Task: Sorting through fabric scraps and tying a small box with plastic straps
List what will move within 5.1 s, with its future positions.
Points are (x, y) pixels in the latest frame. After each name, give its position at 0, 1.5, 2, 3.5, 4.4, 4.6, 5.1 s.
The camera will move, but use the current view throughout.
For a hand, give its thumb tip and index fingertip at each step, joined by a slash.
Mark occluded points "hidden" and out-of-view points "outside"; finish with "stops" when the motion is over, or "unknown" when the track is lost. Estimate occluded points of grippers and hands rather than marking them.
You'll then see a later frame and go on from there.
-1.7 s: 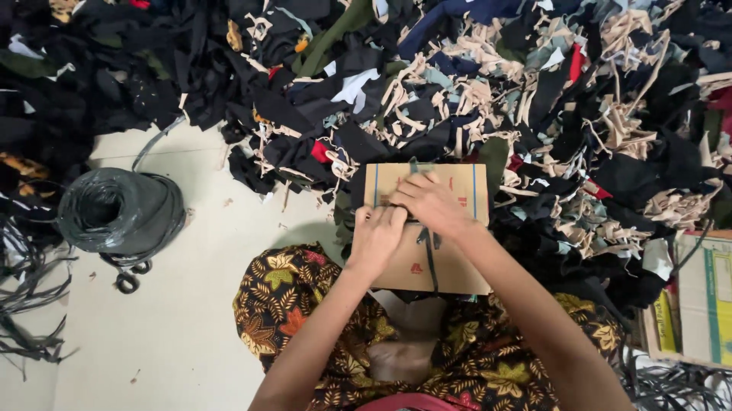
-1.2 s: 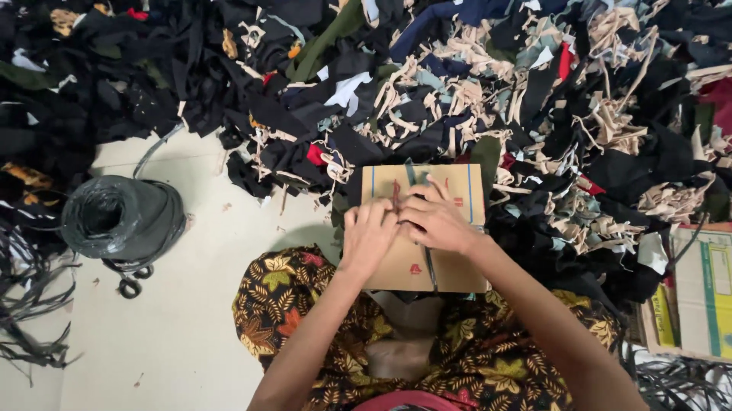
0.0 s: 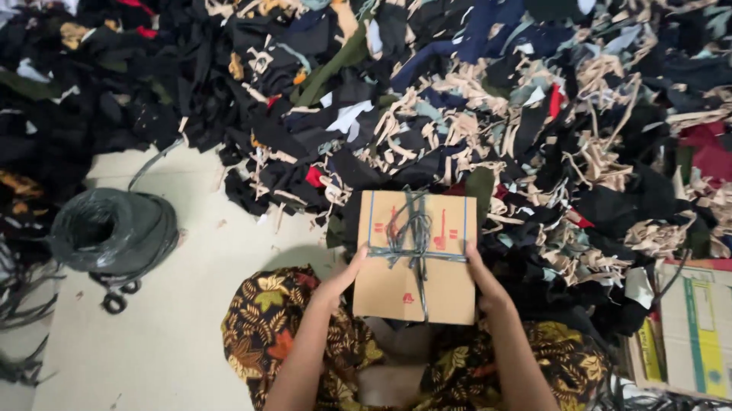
strap-tied cardboard bundle with red print: (416, 256) (430, 257) (426, 257) (163, 223) (194, 229) stops
cardboard sheet with yellow-green print on one side: (698, 329) (698, 329) (698, 329) (698, 329) (698, 329) (698, 329) (723, 330)
olive green fabric scrap: hidden (335, 247) (369, 217) stops
left hand: (377, 247)/(359, 257) (321, 250)/(313, 253) (340, 223)/(319, 238) (144, 205)/(172, 219) (331, 226)/(339, 216) (434, 264)/(443, 255) (655, 365)/(638, 346)
right hand: (458, 244)/(454, 239) (479, 243)/(461, 252) (477, 242)/(457, 256) (228, 197)/(244, 210) (307, 247)/(307, 243) (414, 273)/(405, 259) (694, 375)/(709, 370)

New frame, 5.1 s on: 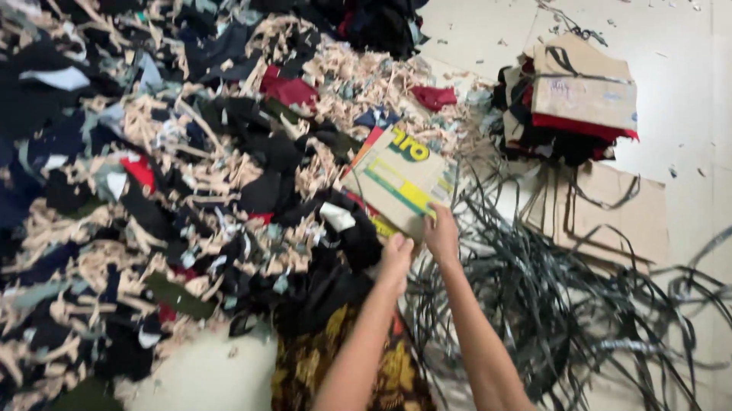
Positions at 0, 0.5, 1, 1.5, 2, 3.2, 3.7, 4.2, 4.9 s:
cardboard sheet with yellow-green print on one side: (403, 180) (377, 181) (404, 193) stops
dark plastic strap: hidden hidden (438, 277) (345, 326) (268, 385) outside (261, 386) outside outside
left hand: (411, 238)/(401, 233) (390, 239)/(384, 241) (428, 280)/(428, 275) (355, 321)/(365, 316) (296, 362)/(294, 348) (210, 361)/(216, 354) outside (154, 407)/(155, 401) outside
right hand: (428, 216)/(429, 203) (408, 191)/(421, 169) (450, 280)/(443, 278) (363, 299)/(349, 304) (302, 379)/(290, 357) (301, 397)/outside (490, 296)/(484, 279) outside outside

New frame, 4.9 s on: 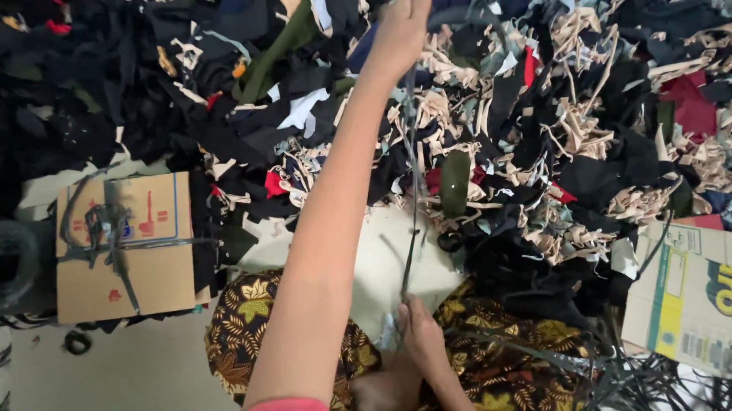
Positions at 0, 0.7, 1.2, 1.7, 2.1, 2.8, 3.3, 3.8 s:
dark plastic strap: (411, 245) (390, 249) (423, 244) (394, 241) (388, 223) (372, 210) stops
dark plastic strap: hidden hidden hidden hidden hidden (385, 187) (420, 247) (404, 267)
left hand: outside (393, 202)/(408, 171) (392, 192)/(408, 171) (406, 183)/(416, 165) (373, 92)/(377, 78) (345, 88)/(356, 91) (247, 172)/(253, 174) (263, 215)/(228, 188)
right hand: (401, 308)/(404, 298) (549, 372)/(537, 345) unknown

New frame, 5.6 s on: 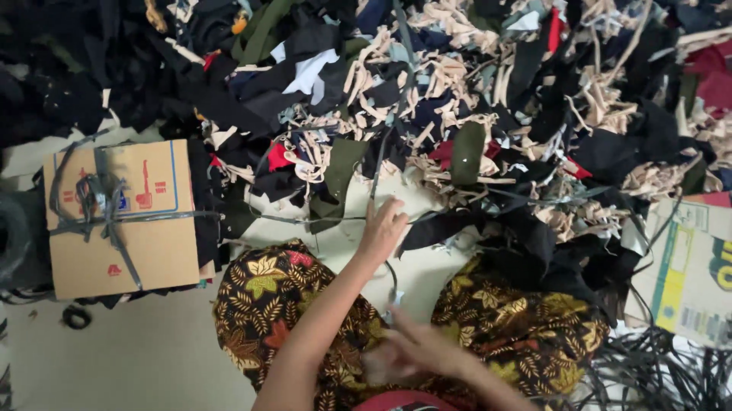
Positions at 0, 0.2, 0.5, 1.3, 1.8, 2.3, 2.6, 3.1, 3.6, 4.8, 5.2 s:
cardboard sheet with yellow-green print on one side: (689, 272) (689, 272) (689, 272) (689, 272) (689, 272) (689, 272) (689, 272) (689, 272) (711, 262) (723, 327) (462, 243)
dark plastic strap: (423, 217) (423, 217) (423, 217) (406, 255) (399, 237) (385, 233) (387, 227) (443, 213) (507, 198) stops
left hand: (402, 222)/(401, 224) (403, 221)/(402, 222) (407, 228)/(407, 215) (278, 170)/(261, 153) (227, 186)/(220, 165) (365, 229)/(366, 231) (373, 231)/(371, 225) (427, 242)/(433, 226) (678, 316)/(691, 297) (653, 257)/(666, 243) (385, 224)/(389, 197)
right hand: (394, 337)/(382, 312) (398, 369)/(388, 369) (406, 383)/(404, 383) (525, 172)/(532, 166) (510, 186)/(511, 179) (402, 228)/(407, 228) (399, 227)/(402, 226) (422, 225)/(415, 215) (701, 313)/(717, 309) outside (544, 236)/(561, 191)

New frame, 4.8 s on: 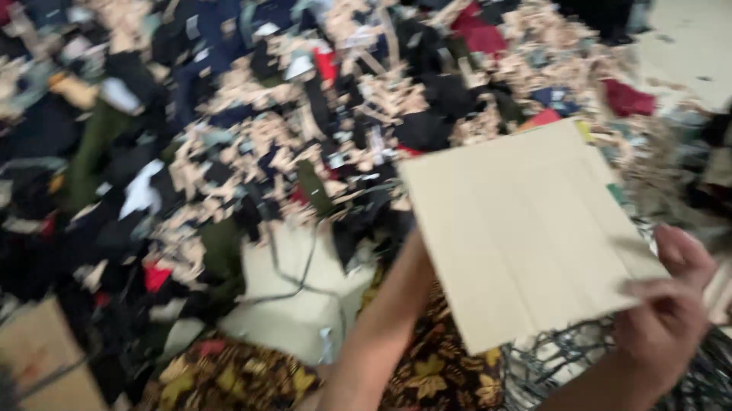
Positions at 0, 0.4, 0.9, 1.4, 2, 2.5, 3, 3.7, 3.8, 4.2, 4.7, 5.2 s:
cardboard sheet with yellow-green print on one side: (528, 232) (335, 260) (304, 265) (308, 262) (298, 267) (301, 260) (292, 265) (291, 264) (289, 262) (292, 269) stops
dark plastic strap: (309, 263) (309, 263) (309, 263) (333, 310) (235, 191) stops
jagged black fabric scrap: hidden hidden hidden hidden hidden hidden hidden hidden hidden (432, 123) (396, 116) (323, 193)
left hand: (479, 196)/(487, 179) (265, 277)/(261, 252) (263, 304)/(257, 288) (266, 296)/(263, 289) (256, 298)/(245, 284) (297, 290)/(296, 265) (290, 265)/(283, 263) (306, 283)/(287, 260) (306, 280)/(288, 259) (329, 228)/(327, 222) (388, 140)/(359, 107) (273, 207)/(273, 194)
right hand: (625, 283)/(629, 291) (383, 223)/(379, 180) (324, 240)/(323, 214) (344, 325)/(338, 321) (325, 289)/(305, 269) (315, 262)/(312, 252) (314, 253)/(306, 228) (413, 238)/(417, 241) (411, 237)/(416, 240) (421, 142)/(438, 123) (394, 104)/(398, 103) (367, 155)/(367, 162)

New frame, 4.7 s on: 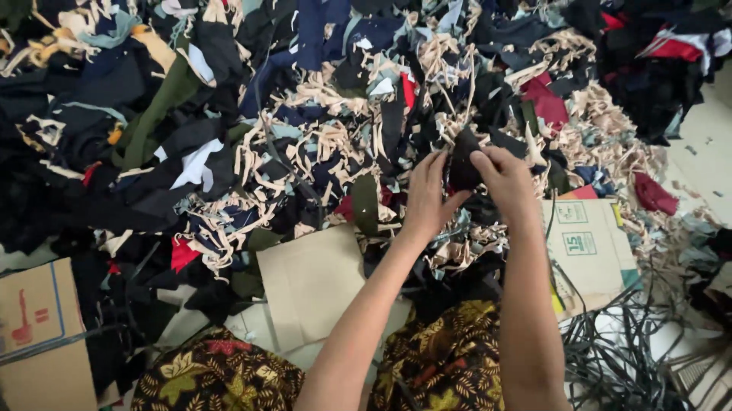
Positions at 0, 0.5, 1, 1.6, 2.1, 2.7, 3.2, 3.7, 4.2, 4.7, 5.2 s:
jagged black fabric scrap: (463, 166) (369, 222) (302, 281) (319, 287) (319, 292) (297, 322) (313, 297) stops
curved black fabric strip: hidden hidden hidden hidden hidden hidden (323, 270) (329, 252) (332, 251) (319, 258) (283, 239)
tangle of beige fabric trimmings: (217, 240) (217, 240) (217, 240) (217, 240) (215, 234) (231, 214) (210, 222) stops
left hand: (463, 191)/(445, 153) (333, 228)/(333, 214) (274, 268)/(277, 262) (276, 262)/(279, 242) (261, 245)/(262, 243) (266, 245)/(269, 238) (305, 284)/(305, 277) (276, 283)/(282, 273) (284, 278)/(279, 268) (325, 266)/(315, 228) (260, 241)/(248, 243)
right hand: (471, 156)/(474, 156) (436, 198)/(434, 206) (348, 297)/(344, 286) (340, 286)/(342, 278) (325, 279)/(332, 270) (304, 329)/(290, 314) (316, 260)/(310, 251) (354, 230)/(352, 218) (367, 232)/(359, 225) (322, 250)/(315, 247) (339, 246)/(339, 257)

